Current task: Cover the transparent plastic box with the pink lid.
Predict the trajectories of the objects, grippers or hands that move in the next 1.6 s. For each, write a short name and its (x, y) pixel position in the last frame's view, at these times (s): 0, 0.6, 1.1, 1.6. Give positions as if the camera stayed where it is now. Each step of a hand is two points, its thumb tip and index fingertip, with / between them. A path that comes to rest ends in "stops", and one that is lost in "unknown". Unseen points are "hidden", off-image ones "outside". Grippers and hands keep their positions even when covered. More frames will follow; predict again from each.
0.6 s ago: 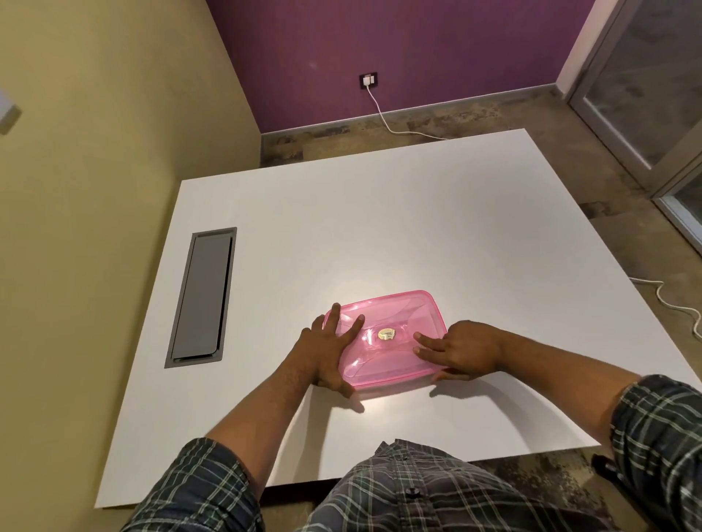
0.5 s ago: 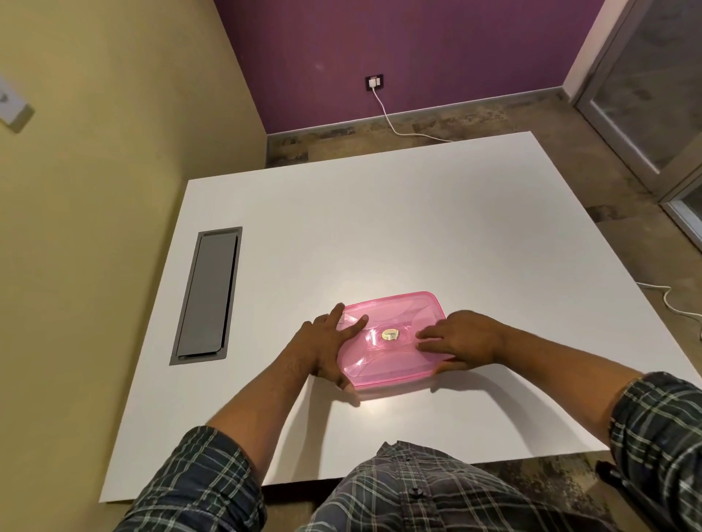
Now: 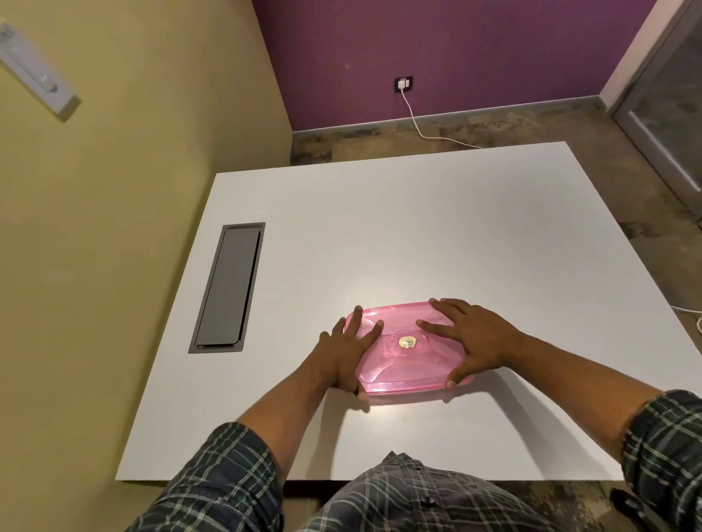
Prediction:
left hand: (366, 405)/(378, 320) (363, 399)/(365, 312) (360, 389)/(368, 309) (362, 386)/(369, 301)
right hand: (446, 384)/(421, 317) (443, 306)/(464, 321) (442, 306)/(471, 310) (445, 303)/(464, 320)

